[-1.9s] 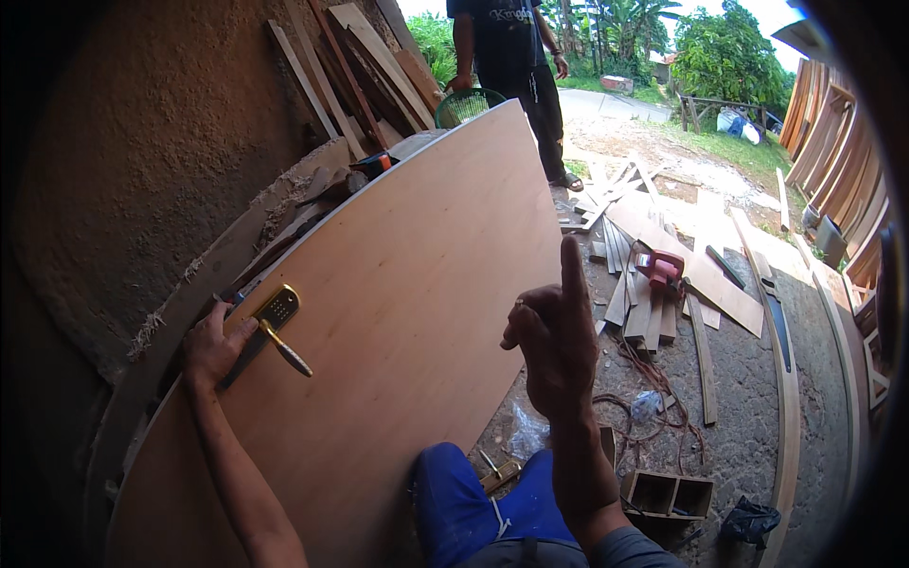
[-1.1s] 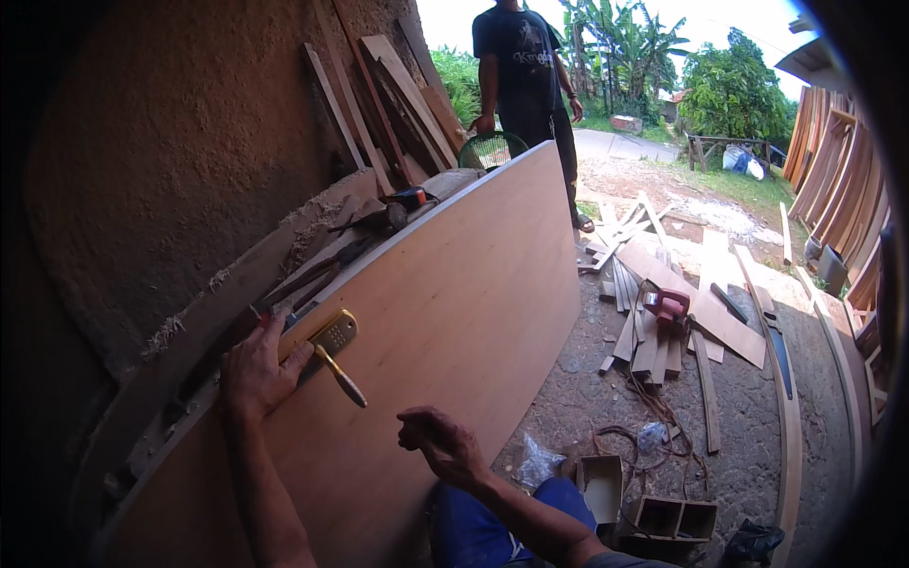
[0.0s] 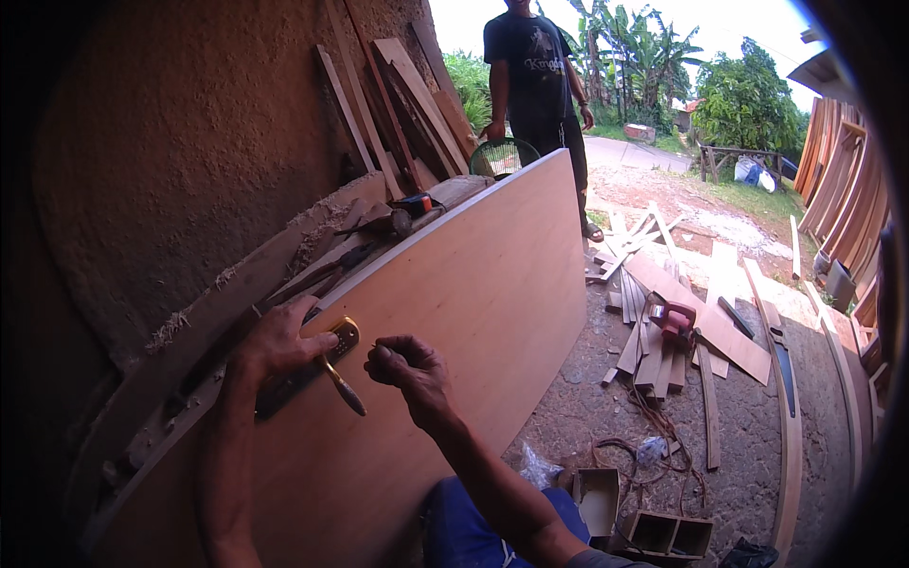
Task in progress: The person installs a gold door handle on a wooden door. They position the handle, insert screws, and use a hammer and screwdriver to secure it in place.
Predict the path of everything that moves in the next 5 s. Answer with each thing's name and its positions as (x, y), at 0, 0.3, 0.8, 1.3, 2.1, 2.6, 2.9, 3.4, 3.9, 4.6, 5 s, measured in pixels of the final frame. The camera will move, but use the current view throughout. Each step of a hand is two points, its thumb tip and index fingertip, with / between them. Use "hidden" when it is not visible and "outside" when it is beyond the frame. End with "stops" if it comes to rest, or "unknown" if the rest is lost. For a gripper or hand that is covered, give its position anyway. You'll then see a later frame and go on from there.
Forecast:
gold door handle with keypad plate: (322, 361) (322, 360) (319, 359) (322, 361) (325, 358) (332, 357) (328, 358) (327, 360) (330, 354) (318, 351) (291, 352)
small screw: (379, 348) (370, 346) (357, 335) (352, 332) (353, 332) (359, 329) (354, 330) (352, 330) (354, 329) hidden hidden
left hand: (331, 342)/(313, 306) (333, 341)/(318, 301) (333, 340)/(324, 302) (334, 341)/(322, 299) (336, 341)/(321, 298) (338, 342)/(326, 298) (337, 344)/(320, 298) (333, 343)/(321, 300) (339, 337)/(323, 293) (333, 336)/(320, 296) (307, 325)/(309, 299)
right hand: (381, 351)/(376, 343) (377, 347)/(374, 344) (363, 339)/(360, 335) (359, 333)/(355, 332) (361, 332)/(359, 333) (362, 329)/(360, 329) (359, 330)/(359, 328) (354, 332)/(355, 330) (360, 333)/(360, 327) (416, 353)/(412, 356) (515, 452)/(515, 454)

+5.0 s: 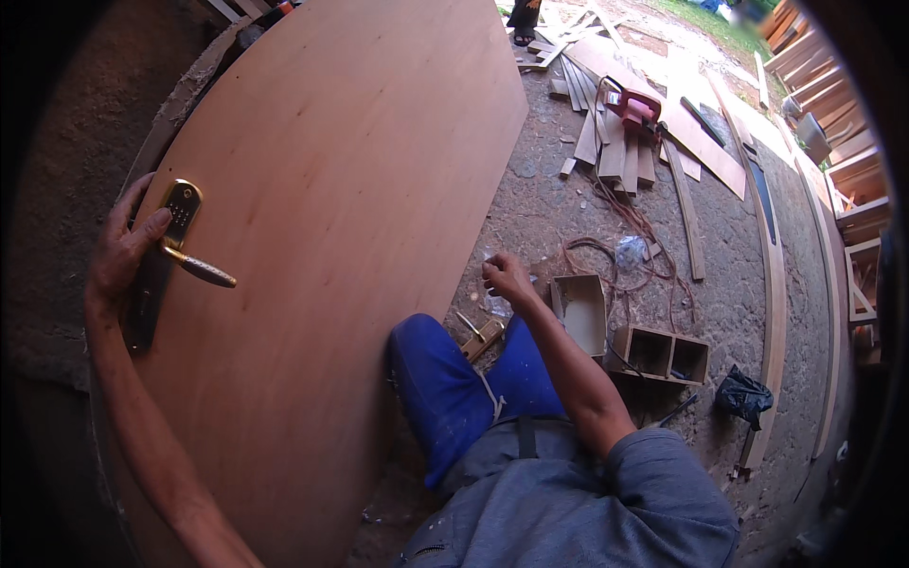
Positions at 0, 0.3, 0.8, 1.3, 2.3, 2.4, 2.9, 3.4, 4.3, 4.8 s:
gold door handle with keypad plate: (168, 247) (155, 260) (145, 254) (177, 248) (277, 216) (276, 210) (162, 258) (158, 220) (148, 254) (164, 257)
left hand: (168, 205)/(170, 173) (152, 214)/(154, 180) (137, 209)/(142, 185) (172, 209)/(173, 176) (252, 191)/(221, 167) (243, 192)/(217, 169) (150, 208)/(152, 174) (141, 214)/(157, 184) (147, 199)/(148, 172) (158, 215)/(156, 183)
right hand: (482, 266)/(482, 268) (471, 329)/(472, 328) (580, 338)/(579, 337) (623, 404)/(621, 404) (449, 197)/(431, 174) (473, 201)/(457, 184) (623, 371)/(622, 370) (537, 450)/(540, 448) (616, 353)/(615, 348) (449, 399)/(453, 402)

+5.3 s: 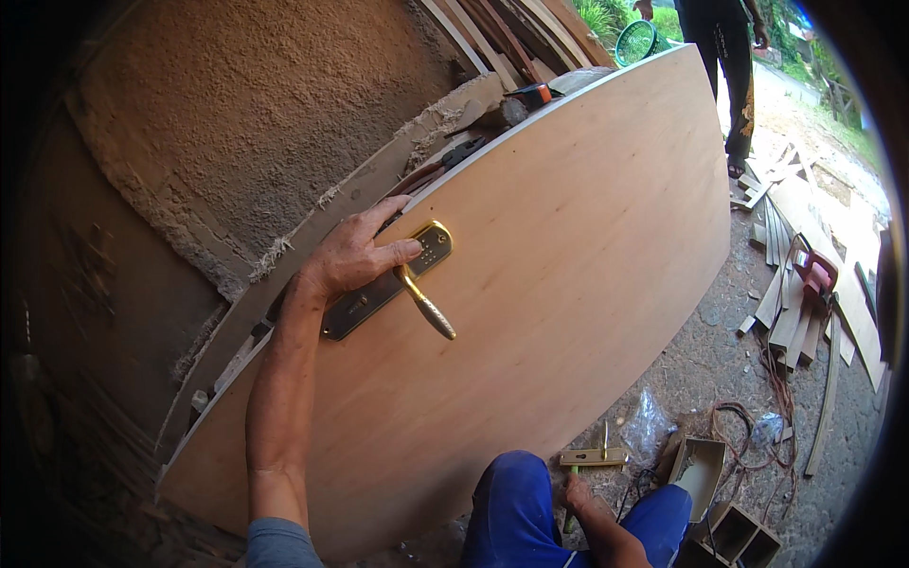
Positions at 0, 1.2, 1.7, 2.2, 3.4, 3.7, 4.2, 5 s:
small screw: hidden hidden (431, 258) (443, 250) (438, 249) (440, 241) stops
hammer with green handle: (572, 490) (506, 269) (484, 262) (488, 255) (478, 254) (479, 244) (474, 240) (475, 231)
left hand: (414, 252)/(410, 209) (415, 254)/(415, 217) (414, 260)/(417, 222) (427, 257)/(415, 228) (425, 260)/(418, 237) (427, 252)/(418, 228) (425, 252)/(415, 228) (432, 253)/(404, 215)
right hand: (563, 487)/(565, 485) (465, 264)/(479, 249) (441, 253)/(446, 248) (446, 249)/(450, 242) (442, 250)/(446, 254) (442, 241)/(447, 247) stops

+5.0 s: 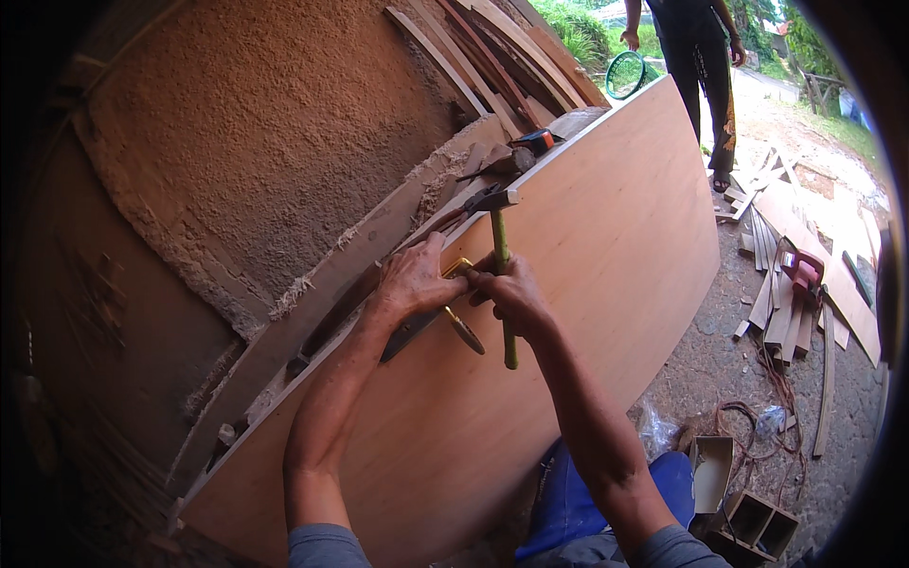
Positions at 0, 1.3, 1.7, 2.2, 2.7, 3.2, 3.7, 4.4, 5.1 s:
gold door handle with keypad plate: (446, 310) (448, 306) (448, 309) (445, 308) (445, 307) (444, 306) (440, 304) (421, 302) (432, 307)
hammer with green handle: (503, 264) (507, 264) (505, 260) (513, 262) (503, 301) (504, 297) (506, 304) (652, 432) (567, 353)
left hand: (466, 284)/(436, 250) (466, 278)/(435, 251) (465, 278)/(437, 247) (470, 278)/(440, 243) (468, 278)/(439, 246) (468, 280)/(439, 242) (470, 282)/(437, 242) (464, 266)/(440, 242) (462, 288)/(438, 251)
right hand: (470, 272)/(471, 276) (475, 269)/(475, 274) (472, 269)/(476, 271) (488, 255)/(494, 257) (495, 314)/(509, 271) (495, 313)/(511, 272) (499, 325)/(516, 283) (634, 441)/(660, 420) (556, 365)/(563, 343)

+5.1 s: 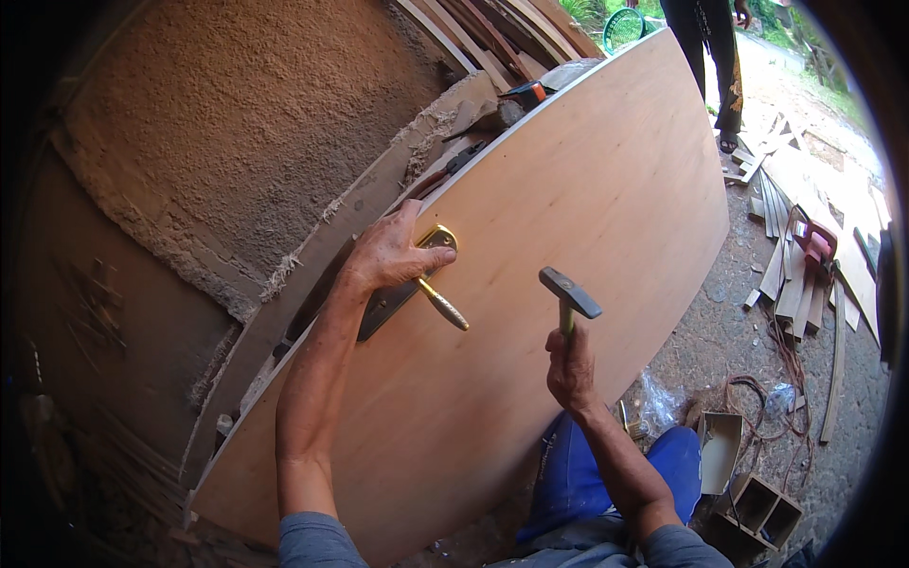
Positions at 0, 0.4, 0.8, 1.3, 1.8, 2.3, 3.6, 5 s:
gold door handle with keypad plate: (418, 281) (422, 282) (422, 274) (396, 272) (396, 265) (406, 263) (413, 273) (426, 272)
hammer with green handle: (568, 325) (509, 305) (600, 326) (643, 419) (643, 432) stops
screwdriver with red and yellow handle: (690, 538) (690, 538) (690, 538) (690, 538) hidden hidden (672, 544) (654, 465)
left hand: (449, 258)/(421, 219) (443, 263)/(430, 212) (454, 260)/(429, 211) (440, 250)/(423, 213) (429, 242)/(419, 208) (429, 248)/(425, 210) (434, 256)/(423, 213) (448, 257)/(422, 212)
right hand: (556, 338)/(564, 315) (485, 307)/(491, 277) (586, 336)/(594, 313) (621, 428)/(639, 415) (697, 473)/(700, 467) (677, 529)/(680, 529) (674, 532)/(666, 537) (642, 470)/(649, 475)

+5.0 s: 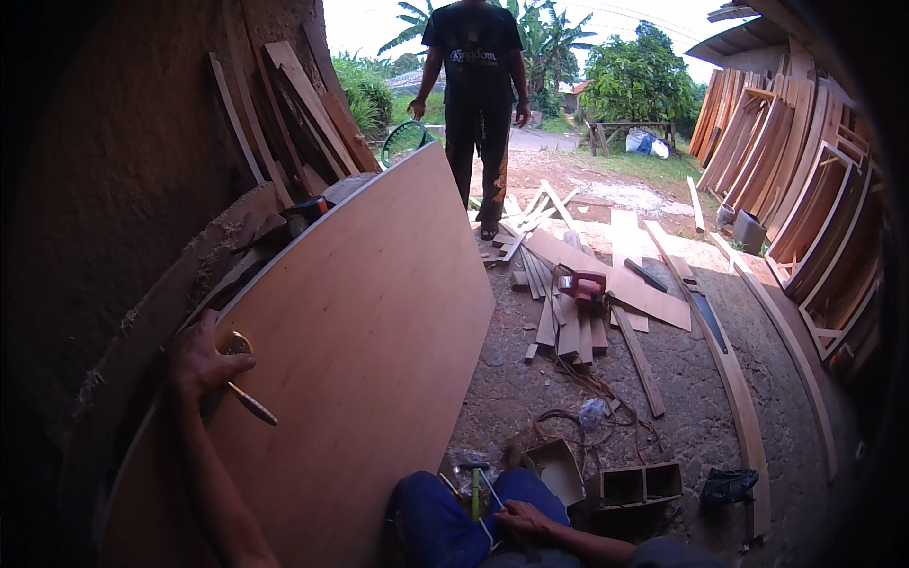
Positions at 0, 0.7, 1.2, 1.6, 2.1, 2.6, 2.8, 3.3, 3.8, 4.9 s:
gold door handle with keypad plate: (230, 383) (231, 382) (222, 386) (223, 392) (246, 376) (252, 368) (256, 365) (259, 364) (263, 360) (273, 364)
screwdriver with red and yellow handle: (504, 508) (511, 503) (551, 528) (567, 466) (518, 410) (336, 375) (314, 371) (306, 371) (297, 364) (311, 353)
left hand: (249, 366)/(220, 323) (250, 361)/(223, 317) (242, 362)/(229, 324) (238, 367)/(219, 327) (258, 359)/(224, 327) (265, 354)/(229, 325) (266, 351)/(231, 322) (266, 347)/(231, 321) (267, 347)/(234, 320) (278, 350)/(242, 315)
right hand: (495, 515)/(505, 518) (503, 509)/(503, 513) (547, 517)/(531, 524) (557, 456)/(546, 465) (528, 420)/(528, 389) (406, 390)/(361, 367) (377, 382)/(333, 361) (370, 381)/(327, 359) (355, 368)/(318, 348) (372, 348)/(340, 338)

